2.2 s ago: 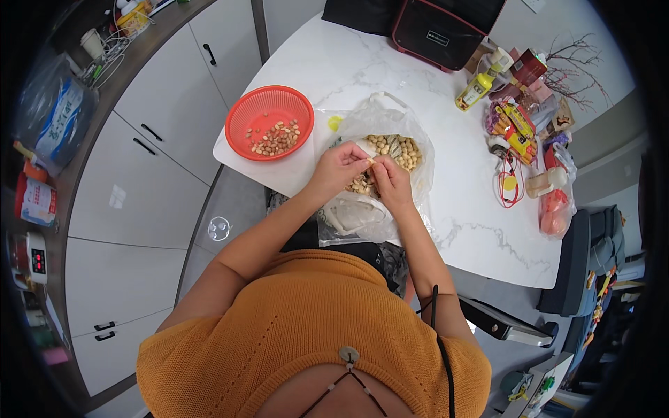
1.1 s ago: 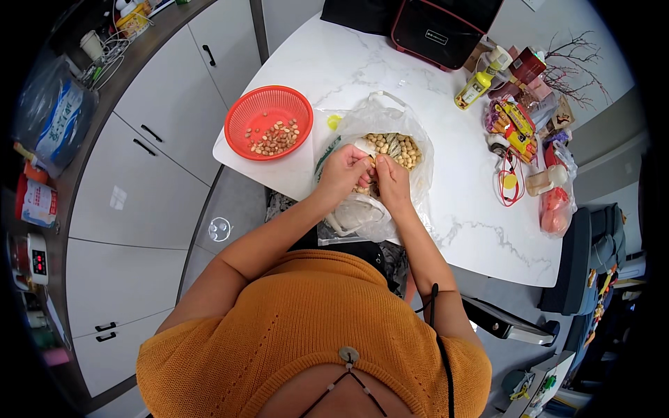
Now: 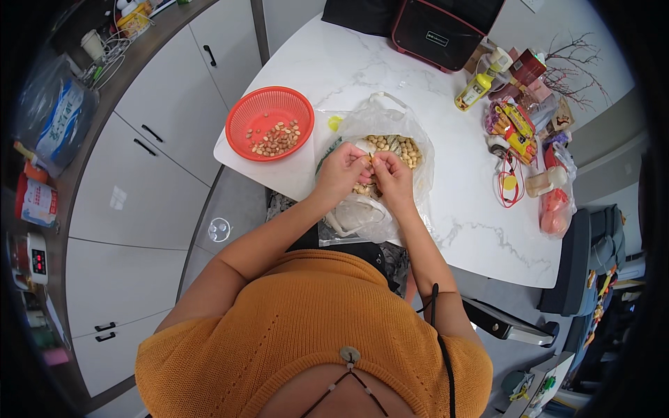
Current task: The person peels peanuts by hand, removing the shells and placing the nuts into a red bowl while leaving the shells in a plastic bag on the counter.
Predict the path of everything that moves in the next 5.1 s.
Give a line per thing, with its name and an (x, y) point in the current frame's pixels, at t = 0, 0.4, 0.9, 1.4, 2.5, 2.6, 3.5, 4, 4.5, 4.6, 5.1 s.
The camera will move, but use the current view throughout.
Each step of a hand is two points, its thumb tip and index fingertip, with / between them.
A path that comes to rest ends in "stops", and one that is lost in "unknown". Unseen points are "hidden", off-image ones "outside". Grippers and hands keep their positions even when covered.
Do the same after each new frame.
left hand: (365, 159)/(364, 157) (366, 160)/(367, 157) (366, 160)/(367, 156) (360, 158)/(365, 154) (363, 159)/(369, 158) (363, 159)/(370, 158) (308, 124)/(317, 112) (293, 120)/(297, 111) (329, 138)/(335, 132) (332, 142)/(339, 135) (342, 152)/(348, 146)
right hand: (374, 161)/(371, 160) (377, 157)/(373, 157) (380, 156)/(375, 155) (374, 159)/(373, 154) (379, 155)/(377, 152) (376, 158)/(376, 153) (397, 156)/(395, 149) (389, 175)/(387, 167) (391, 174)/(390, 167) (390, 173)/(391, 166) (382, 164)/(382, 160)

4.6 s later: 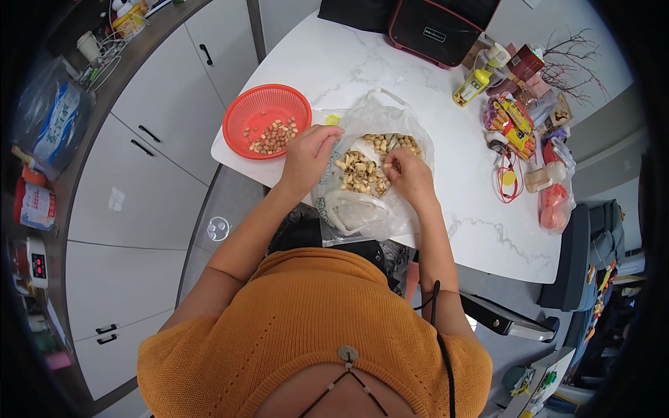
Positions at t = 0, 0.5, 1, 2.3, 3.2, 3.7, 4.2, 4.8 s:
left hand: (330, 139)/(338, 132) (341, 149)/(347, 143) (351, 153)/(357, 146) (365, 162)/(368, 162) (354, 153)/(357, 146) (357, 154)/(360, 149) (358, 157)/(361, 154) (365, 162)/(367, 161)
right hand: (390, 169)/(390, 162) (381, 161)/(381, 157) (379, 159)/(373, 154) (376, 164)/(375, 157) (375, 165)/(374, 165) (383, 168)/(381, 168) (376, 163)/(377, 163) (371, 166)/(373, 156)

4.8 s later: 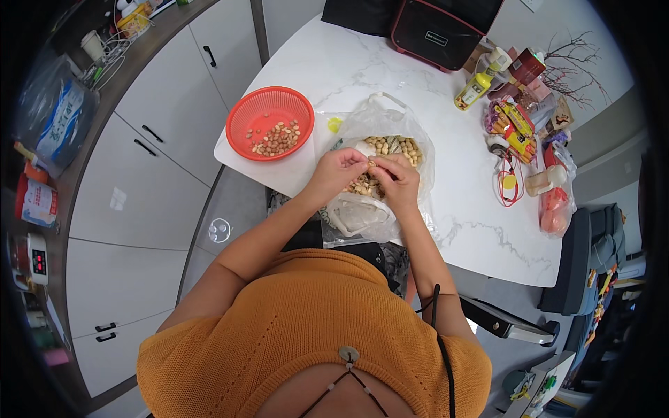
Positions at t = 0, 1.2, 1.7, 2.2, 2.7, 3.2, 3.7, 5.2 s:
left hand: (367, 165)/(368, 164) (359, 157)/(362, 157) (359, 159)/(362, 156) (360, 163)/(364, 158) (363, 165)/(363, 161) (363, 167)/(361, 165) (340, 145)/(339, 144) (336, 151)/(337, 146)
right hand: (372, 169)/(374, 159) (379, 160)/(377, 156) (371, 166)/(371, 161) (373, 165)/(372, 158) (371, 166)/(372, 156) (368, 170)/(371, 164) (375, 165)/(374, 161) (398, 165)/(398, 159)

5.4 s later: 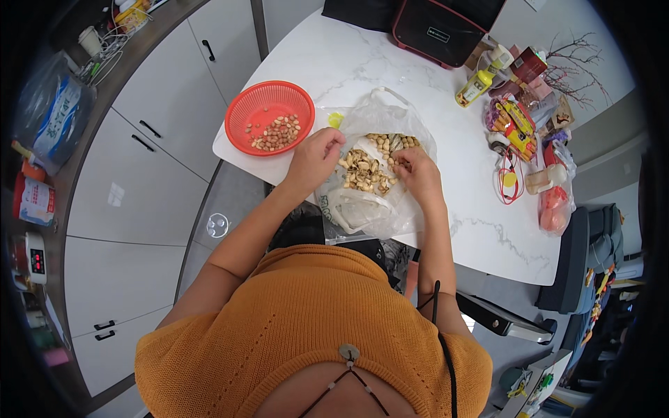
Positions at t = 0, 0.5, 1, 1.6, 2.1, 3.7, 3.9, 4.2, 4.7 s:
left hand: (336, 148)/(339, 142) (340, 150)/(343, 146) (342, 152)/(344, 148) (347, 155)/(349, 151) (366, 162)/(368, 153) (349, 159)/(353, 151) stops
right hand: (397, 167)/(396, 158) (396, 169)/(393, 164) (393, 168)/(393, 164) (383, 157)/(384, 163) (388, 153)/(382, 161) (386, 158)/(383, 148) (387, 157)/(385, 150) (391, 155)/(388, 151) (391, 155)/(385, 146)

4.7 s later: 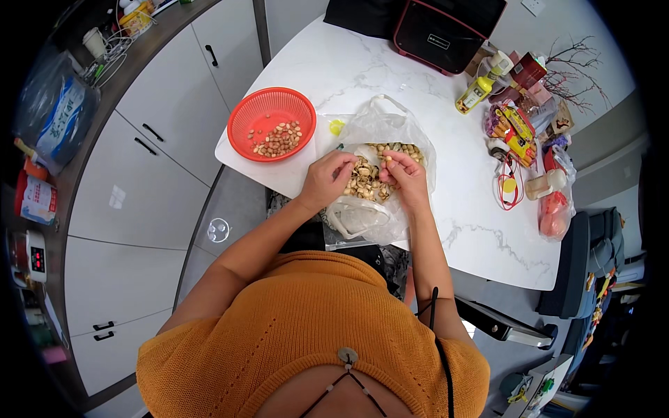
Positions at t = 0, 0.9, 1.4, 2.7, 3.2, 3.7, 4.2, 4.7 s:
peanut: (388, 159) (388, 162) (385, 160) (374, 165) (372, 166) hidden hidden hidden
left hand: (349, 166)/(353, 159) (350, 166)/(353, 160) (353, 167)/(355, 159) (368, 168)/(370, 173) (363, 164)/(371, 165) (355, 165)/(364, 162) (293, 112)/(297, 107) (332, 139)/(337, 133)
right hand: (390, 161)/(385, 152) (393, 162)/(388, 160) (385, 166)/(382, 159) (377, 171)/(374, 161) (375, 171)/(371, 160) (389, 166)/(387, 156) (399, 179)/(400, 171) (397, 177)/(400, 169)

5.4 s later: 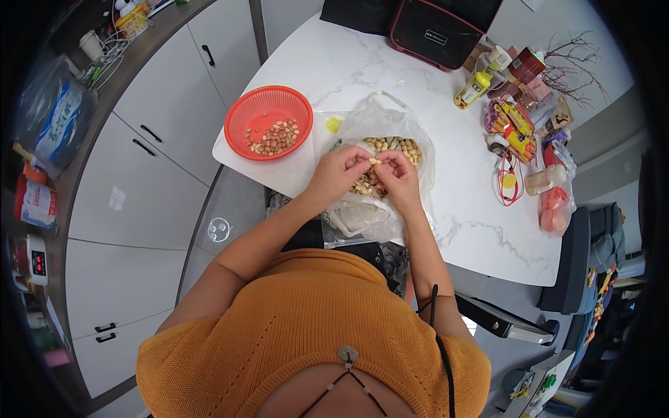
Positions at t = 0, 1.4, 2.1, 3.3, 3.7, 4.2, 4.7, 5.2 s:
peanut: (374, 161) (386, 170) (395, 185) (378, 159) stops
left hand: (366, 166)/(367, 159) (347, 163)/(350, 156) (349, 172)/(353, 165) (372, 161)/(374, 153) (373, 162)/(374, 159) (372, 161)/(370, 162) (372, 162)/(372, 161) (365, 158)/(369, 160)
right hand: (375, 166)/(377, 159) (385, 178)/(383, 172) (394, 190)/(393, 184) (382, 165)/(381, 159) (379, 165)/(384, 162) (378, 164)/(378, 167) (383, 162)/(378, 172) (382, 163)/(385, 170)

